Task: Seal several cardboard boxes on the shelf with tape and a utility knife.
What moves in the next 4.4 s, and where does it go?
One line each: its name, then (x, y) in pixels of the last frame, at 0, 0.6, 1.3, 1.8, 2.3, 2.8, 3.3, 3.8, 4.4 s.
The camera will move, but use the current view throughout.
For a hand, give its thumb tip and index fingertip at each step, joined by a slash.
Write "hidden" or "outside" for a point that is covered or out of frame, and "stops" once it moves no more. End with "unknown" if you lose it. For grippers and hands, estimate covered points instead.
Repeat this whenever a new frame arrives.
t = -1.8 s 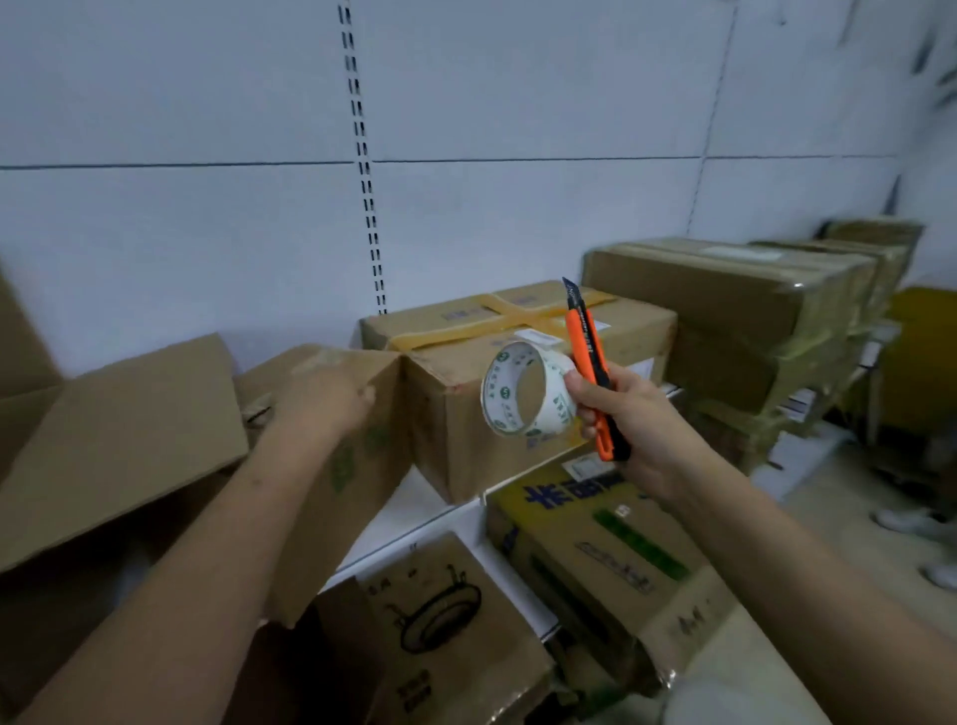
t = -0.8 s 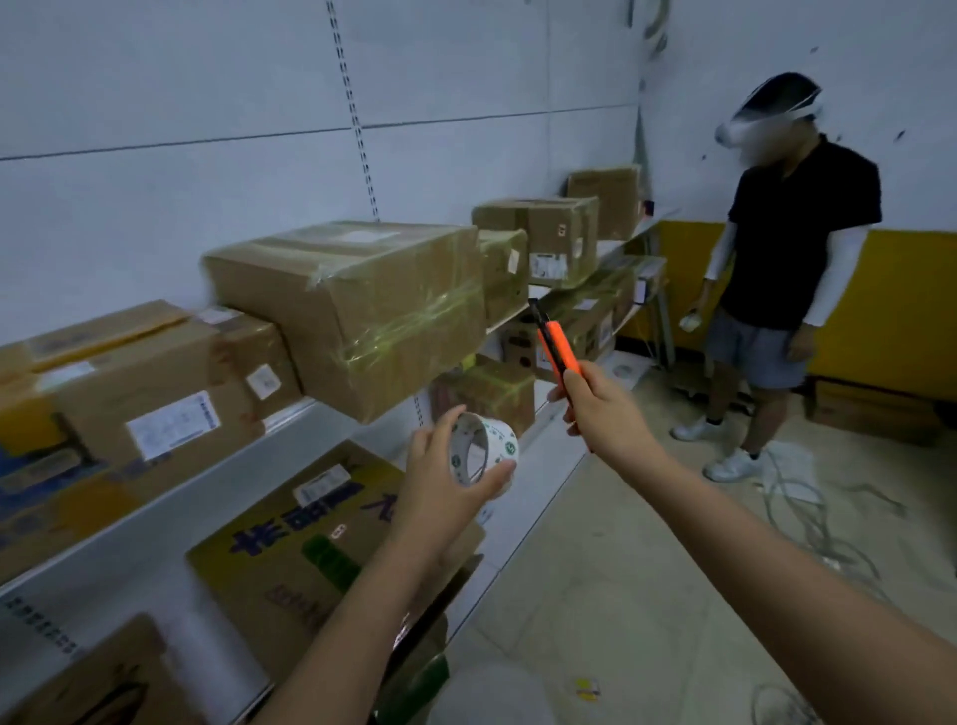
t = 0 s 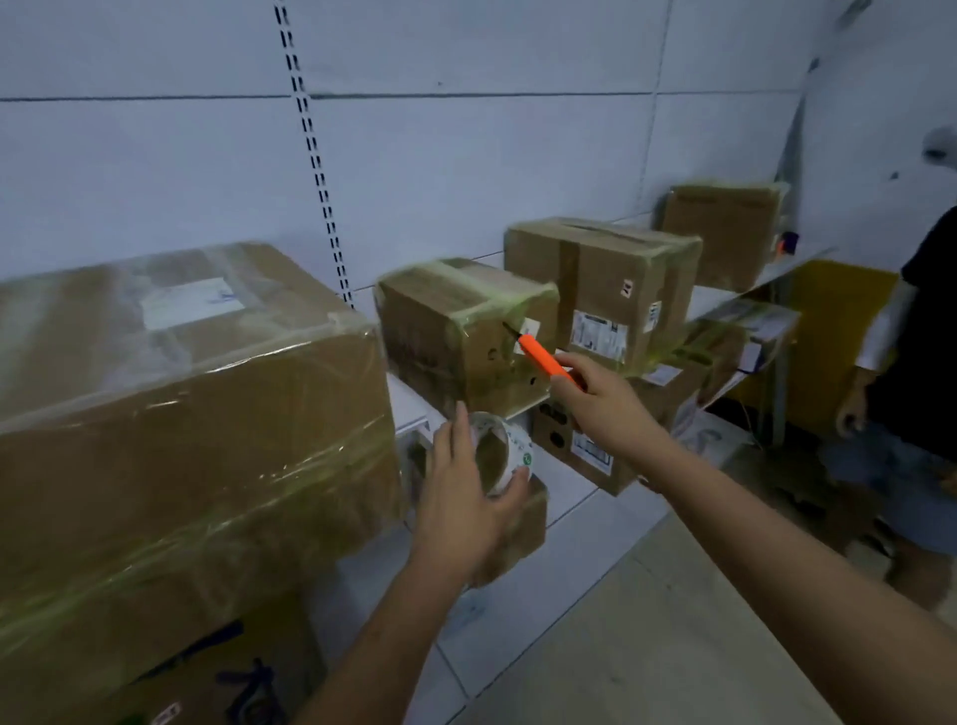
orange utility knife: (546, 360) (433, 299) (382, 386) (377, 385) (377, 385) (401, 383) (432, 382) (436, 423) outside
white tape roll with green print: (496, 453) (392, 363) (399, 355) (399, 355) (399, 355) (399, 355) (399, 355) (399, 355) hidden
yellow-green tape roll: (416, 460) (399, 467) (385, 472) (414, 465) (407, 445) (412, 380) (441, 468) (460, 548) outside
left hand: (522, 461)/(461, 398) (407, 371)/(351, 353) (392, 437)/(367, 463) (392, 437)/(415, 428) (379, 419)/(397, 408) (410, 331)/(417, 318) (427, 424)/(431, 405) (438, 492)/(445, 474) outside
right hand: (551, 369)/(541, 362) (440, 304)/(430, 315) (390, 403)/(383, 365) (385, 407)/(383, 358) (381, 411)/(383, 355) (390, 391)/(386, 349) (423, 366)/(408, 408) (429, 468)/(434, 461) outside

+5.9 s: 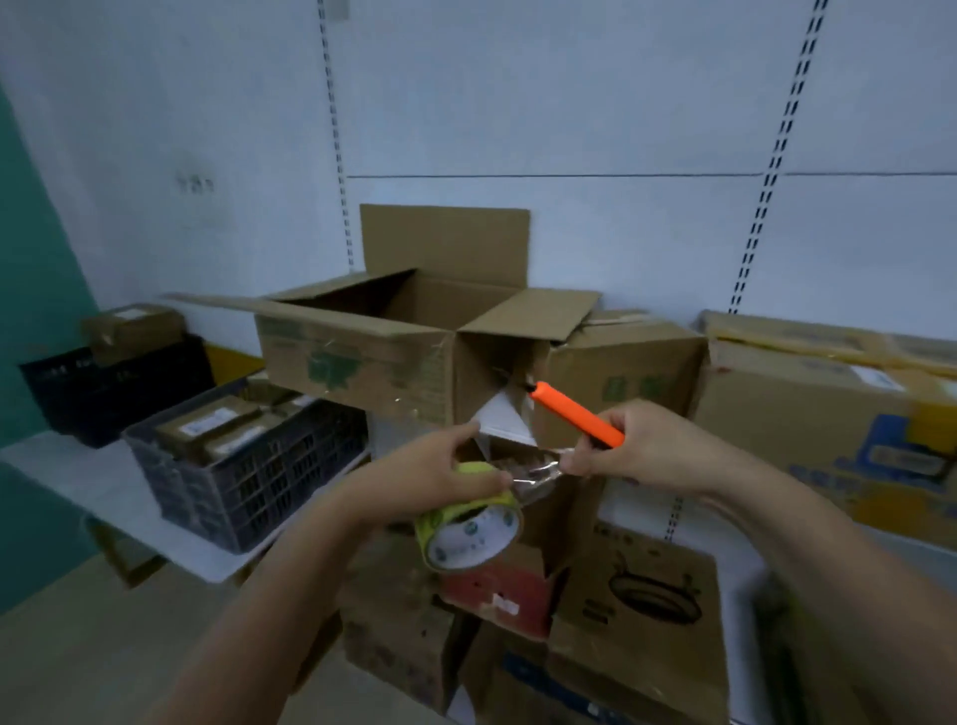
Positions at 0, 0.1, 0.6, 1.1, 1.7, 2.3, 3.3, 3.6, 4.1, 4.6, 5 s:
orange utility knife: (579, 414) (600, 364) (647, 222) (626, 194) (677, 266) (683, 289) (776, 319) (796, 328) stops
yellow-green tape roll: (468, 522) (505, 466) (673, 322) (587, 284) (607, 293) (619, 294) (627, 295) (628, 298) (513, 314) (508, 296) (505, 344)
small cardboard box with green print: (616, 381) (616, 381) (616, 381) (616, 381) (616, 381) (616, 381) (616, 381) (616, 381) (607, 368) (601, 371) (598, 370)
large open cardboard box: (404, 336) (404, 336) (395, 330) (415, 334) (455, 315) (470, 309) (485, 306) (480, 307) (415, 316) stops
left hand: (519, 476)/(510, 433) (527, 413)/(526, 427) (532, 309)/(535, 274) (571, 261)/(575, 290) (614, 268)/(610, 280) (622, 267)/(631, 279) (631, 259)/(628, 293) (631, 265)/(618, 295) (538, 278)/(517, 302) (528, 244)/(505, 269) (518, 300)/(497, 317)
right hand: (552, 460)/(583, 473) (580, 409)/(608, 421) (637, 261)/(654, 265) (612, 223)/(618, 229) (670, 279)/(670, 298) (669, 315)/(685, 320) (781, 333)/(795, 320) (669, 314)/(665, 309) (651, 319)/(662, 324) (647, 323)/(651, 308) (629, 324)/(646, 316)

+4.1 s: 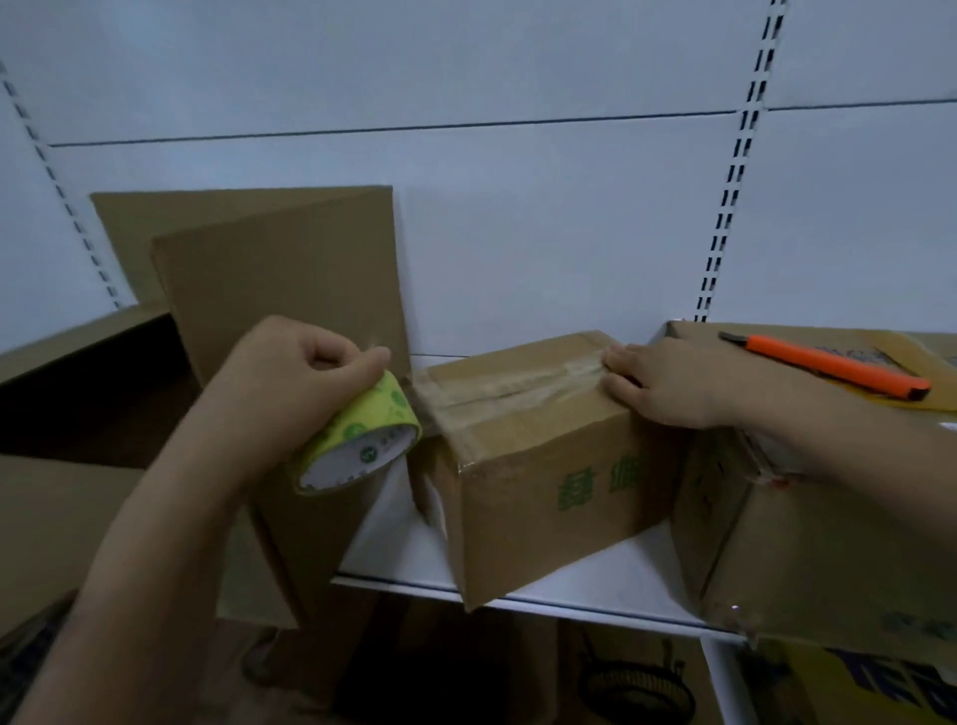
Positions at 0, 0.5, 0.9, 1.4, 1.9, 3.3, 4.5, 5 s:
orange utility knife: (830, 365) (830, 365) (830, 365) (830, 365) (830, 365) (682, 540) (860, 429) (860, 429)
yellow-green tape roll: (353, 437) (280, 434) (316, 504) (406, 567) (467, 611) (536, 614) (516, 688) outside
small cardboard box with green print: (546, 463) (535, 469) (530, 468) (493, 471) (492, 458) (513, 457) stops
left hand: (393, 349)/(358, 405) (357, 281)/(321, 337) (367, 380)/(327, 432) (422, 470)/(440, 504) (501, 519)/(487, 517) (555, 526)/(564, 538) (541, 588)/(557, 590) (636, 647)/(634, 663)
right hand: (604, 371)/(615, 368) (599, 381)/(595, 345) (574, 391)/(588, 356) (443, 397)/(490, 406) (466, 441)/(460, 383) (704, 568)/(636, 481) (518, 575)/(526, 504) (611, 597)/(615, 601)

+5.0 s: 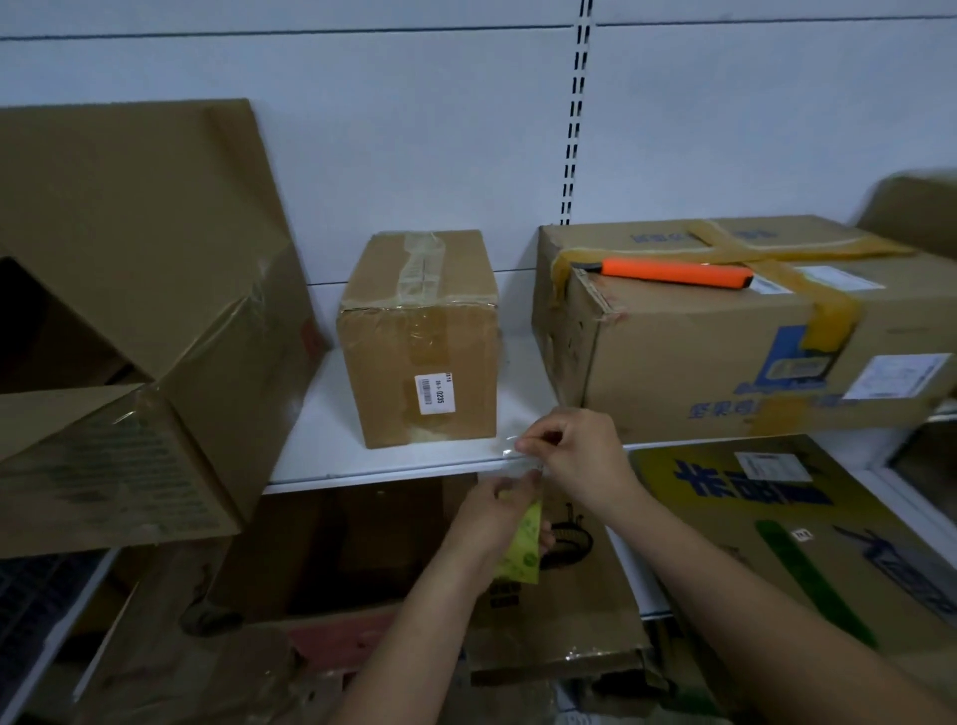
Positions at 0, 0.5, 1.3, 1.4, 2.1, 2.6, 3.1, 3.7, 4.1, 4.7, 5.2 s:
yellow-green tape roll: (519, 540) (535, 516) (542, 517) (542, 517) (542, 517) (541, 528) (506, 494) (480, 381) (452, 319) (254, 281) (252, 293)
small cardboard box with green print: (422, 338) (422, 338) (422, 338) (428, 339) (477, 338) stops
left hand: (537, 467)/(538, 484) (533, 467)/(519, 458) (374, 350)/(379, 350) (398, 323)/(382, 287) (442, 463)/(447, 471) (535, 469)/(542, 480) (542, 433)/(544, 444) (537, 362)/(520, 320) (453, 356)/(455, 240) (258, 314)/(256, 236) (255, 324)/(280, 302)
right hand: (517, 440)/(520, 442) (525, 426)/(515, 395) (548, 318)/(534, 296) (562, 299)/(548, 282) (578, 454)/(562, 433) (579, 465)/(543, 428) (542, 398)/(509, 393) (528, 316)/(515, 307) (533, 282)/(505, 292) (534, 279)/(505, 291) (542, 279)/(513, 302)

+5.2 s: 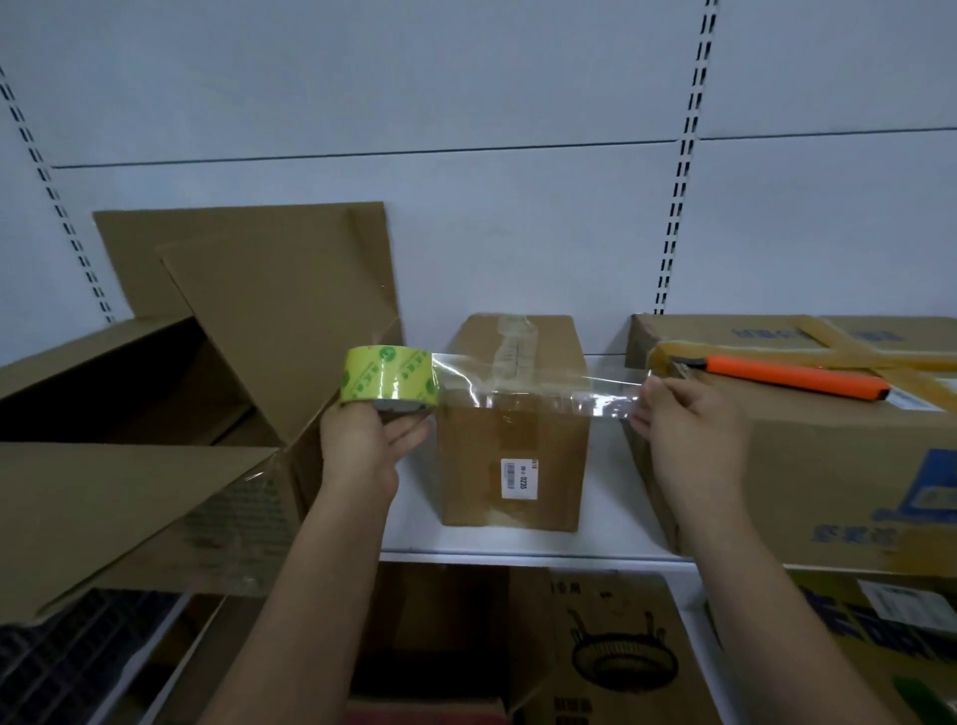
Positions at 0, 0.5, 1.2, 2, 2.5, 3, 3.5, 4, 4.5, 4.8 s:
orange utility knife: (787, 375) (787, 375) (787, 375) (767, 372) (632, 364) (625, 370) (578, 360) (599, 362) (534, 470) (603, 528)
yellow-green tape roll: (389, 380) (398, 399) (466, 405) (499, 399) (506, 402) (518, 436) (524, 467) (452, 501) (432, 492) (427, 500)
small cardboard box with green print: (514, 423) (514, 423) (567, 418) (585, 420) (582, 422) (577, 416) (520, 427) (502, 426) (482, 420) (482, 420)
left hand: (369, 396)/(392, 378) (386, 419)/(403, 407) (463, 415)/(474, 422) (501, 386)/(488, 392) (499, 387)/(488, 396) (505, 407)/(500, 427) (517, 414)/(502, 430) (492, 455)/(500, 444) (493, 450)/(494, 460) (492, 455)/(493, 466)
right hand: (649, 377)/(619, 399) (606, 393)/(586, 408) (601, 397)/(600, 366) (740, 360)/(752, 327) (617, 357)/(657, 354) (589, 382)/(636, 388) (563, 367)/(586, 365) (571, 370)/(610, 374) (548, 506)/(547, 469) (609, 589)/(612, 541)

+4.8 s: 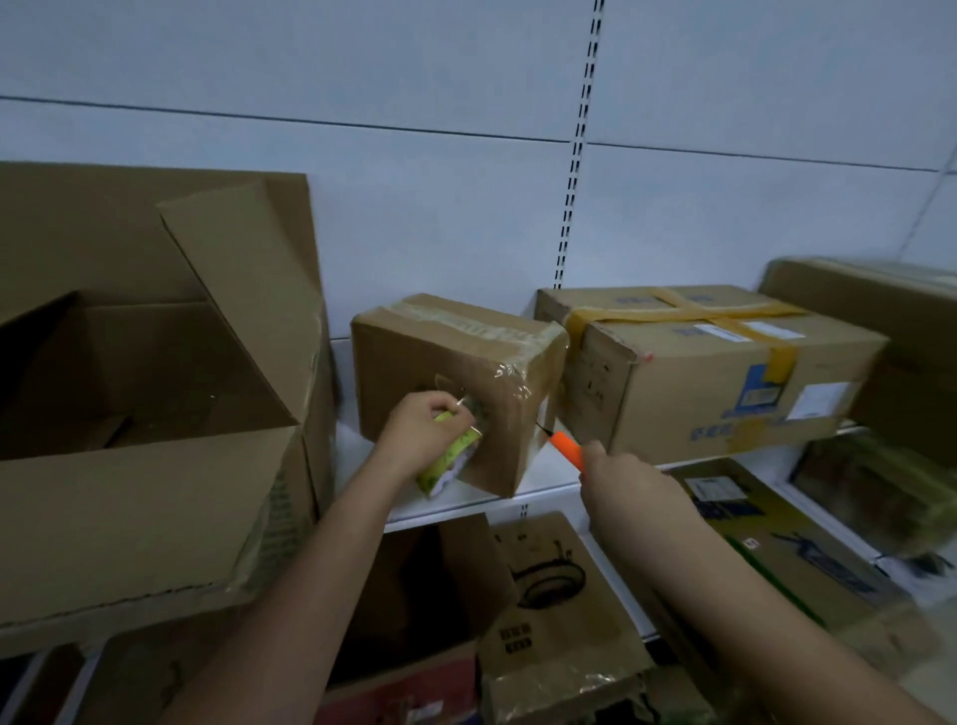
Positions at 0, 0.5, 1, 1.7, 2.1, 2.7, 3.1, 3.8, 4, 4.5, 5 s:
orange utility knife: (576, 454) (529, 344) (591, 357) (567, 300) (514, 339) (569, 326) (586, 331) (629, 328) (623, 328) (584, 360) (603, 338)
yellow-green tape roll: (447, 454) (433, 474) (429, 407) (494, 451) (469, 455) (490, 416) (506, 376) (394, 339) (401, 355) (449, 367) (495, 379)
small cardboard box with green print: (459, 389) (457, 391) (476, 383) (484, 387) (479, 381) (499, 374) (499, 374) (499, 374) (499, 374) (490, 377) (527, 376)
left hand: (471, 415)/(472, 424) (441, 424)/(453, 431) (420, 363)/(436, 360) (498, 408)/(501, 425) (475, 406)/(473, 415) (484, 362)/(505, 361) (540, 374)/(516, 279) (413, 318)/(400, 310) (413, 337)/(400, 331) (408, 364)/(433, 334) (525, 373)/(505, 358)
right hand: (596, 495)/(589, 461) (504, 360)/(527, 358) (571, 378)/(582, 382) (550, 327)/(549, 331) (488, 360)/(508, 364) (510, 350)/(525, 349) (525, 338)/(539, 343) (595, 330)/(598, 338) (594, 334)/(598, 342) (543, 362)/(566, 358) (578, 335)/(579, 361)

